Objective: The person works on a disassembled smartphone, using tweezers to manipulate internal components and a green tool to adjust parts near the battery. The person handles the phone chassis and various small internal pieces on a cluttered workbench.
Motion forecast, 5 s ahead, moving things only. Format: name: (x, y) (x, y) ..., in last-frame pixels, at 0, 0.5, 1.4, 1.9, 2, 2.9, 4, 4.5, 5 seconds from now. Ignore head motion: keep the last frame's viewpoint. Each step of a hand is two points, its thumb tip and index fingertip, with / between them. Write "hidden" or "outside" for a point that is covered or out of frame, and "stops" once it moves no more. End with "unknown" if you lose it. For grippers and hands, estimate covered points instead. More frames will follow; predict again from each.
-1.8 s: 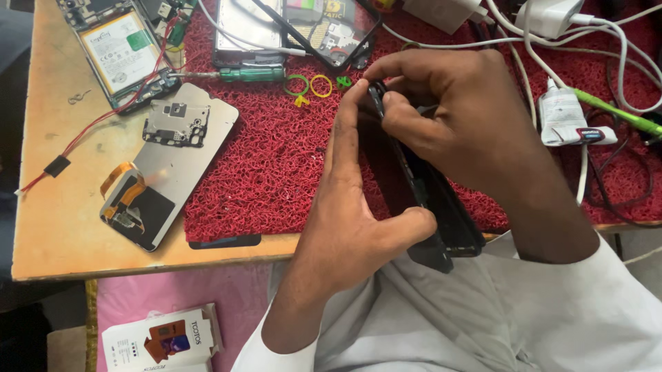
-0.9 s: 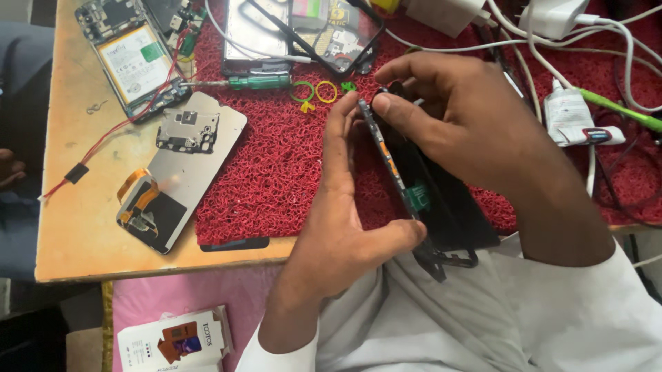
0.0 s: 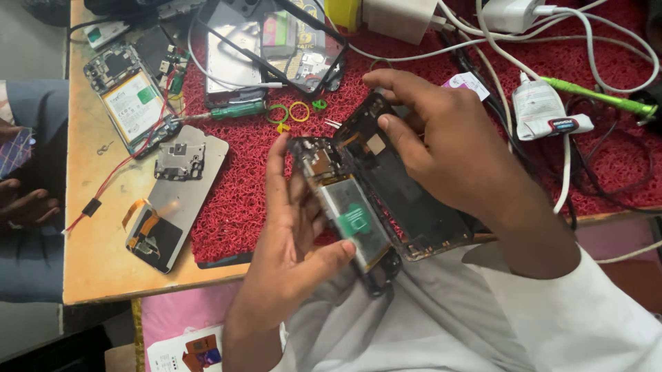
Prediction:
opened phone chassis with battery: (348, 212) (339, 217) (342, 218) (343, 217) (342, 219) (334, 221) (309, 213) (315, 218) (327, 220)
black phone back cover: (405, 181) (397, 204) (418, 215) (417, 217) (415, 216) (394, 173) (350, 147) stops
left hand: (349, 250)/(279, 138) (345, 217)/(260, 136) (340, 220)/(272, 139) (340, 218)/(275, 138) (341, 219)/(275, 139) (309, 216)/(250, 170) (257, 222)/(241, 197) (297, 266)/(283, 240) (331, 271)/(324, 246)
right hand: (384, 122)/(371, 80) (368, 166)/(369, 148) (355, 176)/(352, 164) (355, 178)/(353, 163) (354, 177)/(351, 164) (420, 171)/(430, 162) (354, 281)/(360, 238) (421, 256)/(426, 218) (608, 233)/(618, 199)

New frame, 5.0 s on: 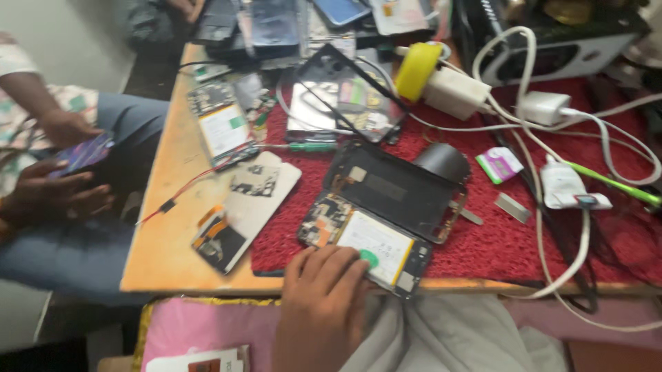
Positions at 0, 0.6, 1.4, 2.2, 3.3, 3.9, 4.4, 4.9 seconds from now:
opened phone chassis with battery: (364, 243) (372, 242) (363, 243) (369, 245) (352, 248) (351, 259) (339, 266) (339, 266)
silver motherboard shield plate: (254, 180) (254, 180) (254, 180) (254, 180) (254, 180) (274, 184) (340, 247) (331, 253)
small black phone bracket: hidden hidden (383, 126) (413, 133) stops
left hand: (363, 286)/(363, 261) (360, 279)/(368, 257) (343, 252)/(332, 245) (306, 244)/(301, 236) (245, 223)/(233, 227) (287, 206)/(254, 145) (329, 289)/(325, 209) (310, 251)/(307, 229)
right hand: (594, 299)/(602, 272) (475, 197)/(463, 181) (382, 145)/(398, 121) outside (379, 278)/(376, 228) (378, 293)/(379, 242) (370, 254)/(368, 208) (352, 263)/(358, 221)

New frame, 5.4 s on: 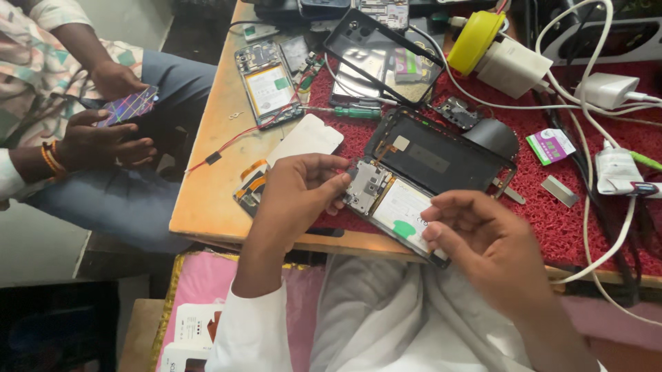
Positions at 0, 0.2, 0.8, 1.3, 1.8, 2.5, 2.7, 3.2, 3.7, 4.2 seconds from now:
opened phone chassis with battery: (401, 211) (397, 208) (399, 210) (399, 210) (399, 210) (394, 200) (392, 200) (389, 202) (383, 203) (393, 197)
left hand: (346, 178)/(348, 167) (347, 179)/(349, 169) (343, 179)/(345, 168) (346, 179)/(346, 170) (346, 178)/(339, 166) (368, 201)/(350, 170) (369, 203)/(352, 172) (364, 196)/(354, 167) (365, 197)/(357, 163) (340, 206)/(346, 175)
right hand: (436, 230)/(435, 204) (423, 229)/(421, 211) (399, 174)/(385, 148) (384, 166)/(380, 156) (388, 164)/(378, 147) (376, 215)/(376, 185) (377, 214)/(375, 183) (388, 208)/(391, 178) (384, 210)/(380, 179) (397, 230)/(370, 190)

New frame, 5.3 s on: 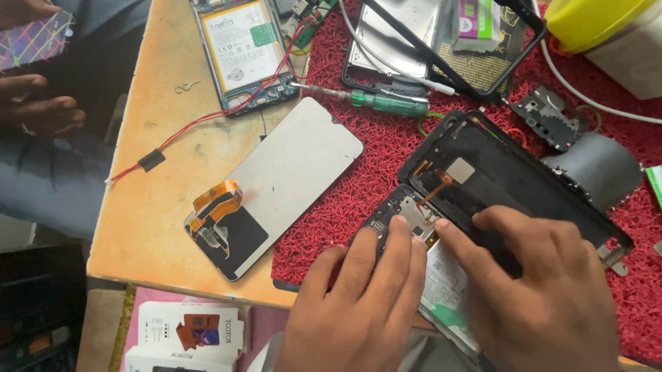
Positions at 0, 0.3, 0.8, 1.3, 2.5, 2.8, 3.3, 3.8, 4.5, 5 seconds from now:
opened phone chassis with battery: (447, 277) (450, 275) (469, 298) (478, 308) (476, 299) (465, 298) (463, 289) stops
silver motherboard shield plate: (407, 219) (407, 214) (414, 229) (428, 243) (425, 237) (412, 239) (412, 229) stops
small purple and green packet: (656, 184) (656, 184) (656, 184) outside outside stops
left hand: (404, 283)/(408, 238) (404, 288)/(410, 235) (444, 351)/(428, 248) (472, 371)/(430, 264) (467, 360)/(430, 259) (461, 358)/(421, 259) (449, 346)/(415, 257) (444, 334)/(412, 259) (453, 341)/(421, 260) (447, 333)/(420, 262)
right hand: (474, 271)/(442, 226) (484, 282)/(484, 235) outside outside (654, 199)/(661, 186) (649, 195)/(655, 186) (471, 243)/(475, 222) (484, 247)/(476, 233) (484, 246)/(481, 232) (482, 248)/(475, 229)

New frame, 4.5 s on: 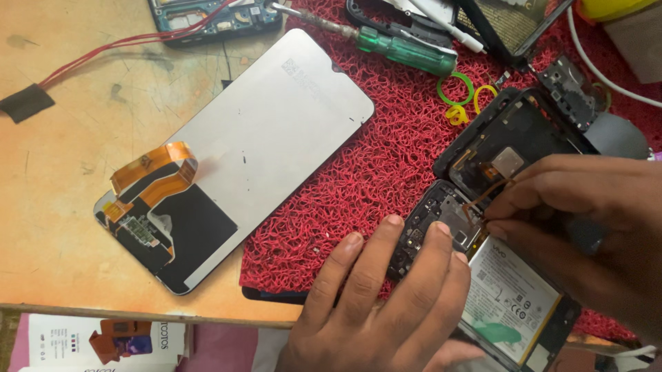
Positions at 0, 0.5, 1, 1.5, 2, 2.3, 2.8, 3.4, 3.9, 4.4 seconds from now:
opened phone chassis with battery: (493, 284) (494, 287) (491, 291) (494, 286) (481, 301) (478, 303) (475, 301) (487, 283) (504, 295) (506, 298)
silver motherboard shield plate: (443, 222) (442, 223) (444, 221) (440, 223) (434, 222) (437, 222) (419, 219) (433, 218) stops
left hand: (490, 352)/(447, 257) (488, 345)/(450, 259) (471, 349)/(449, 259) (465, 345)/(453, 252) (456, 344)/(447, 263) (456, 343)/(443, 270) (447, 338)/(438, 263) (453, 336)/(442, 261) (455, 340)/(455, 270) (457, 340)/(452, 269)
right hand: (497, 235)/(496, 220) (499, 237)/(493, 217) (502, 242)/(515, 223) (534, 233)/(531, 221) (466, 253)/(465, 225) (466, 255)/(478, 232) (441, 241)/(439, 224) (598, 248)/(599, 238) (620, 285)/(625, 271) outside

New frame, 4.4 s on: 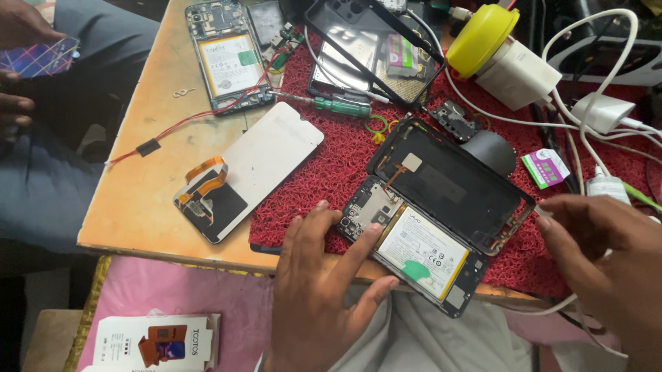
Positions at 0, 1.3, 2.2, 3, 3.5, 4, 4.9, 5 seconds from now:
black plastic phone midframe: hidden (418, 242) (420, 243) (422, 231) (419, 243) (426, 231) (432, 225) (431, 222)
left hand: (392, 284)/(372, 227) (389, 284)/(323, 217) (373, 272)/(337, 215) (359, 268)/(324, 215) (361, 267)/(350, 227) (363, 260)/(344, 208) (369, 262)/(363, 218) (368, 261)/(362, 217)
right hand: (544, 221)/(548, 205) (457, 332)/(455, 304) (440, 315)/(464, 249) (444, 297)/(480, 233) (439, 313)/(467, 248) (451, 290)/(487, 226) (573, 271)/(579, 254) (573, 269)/(576, 250)

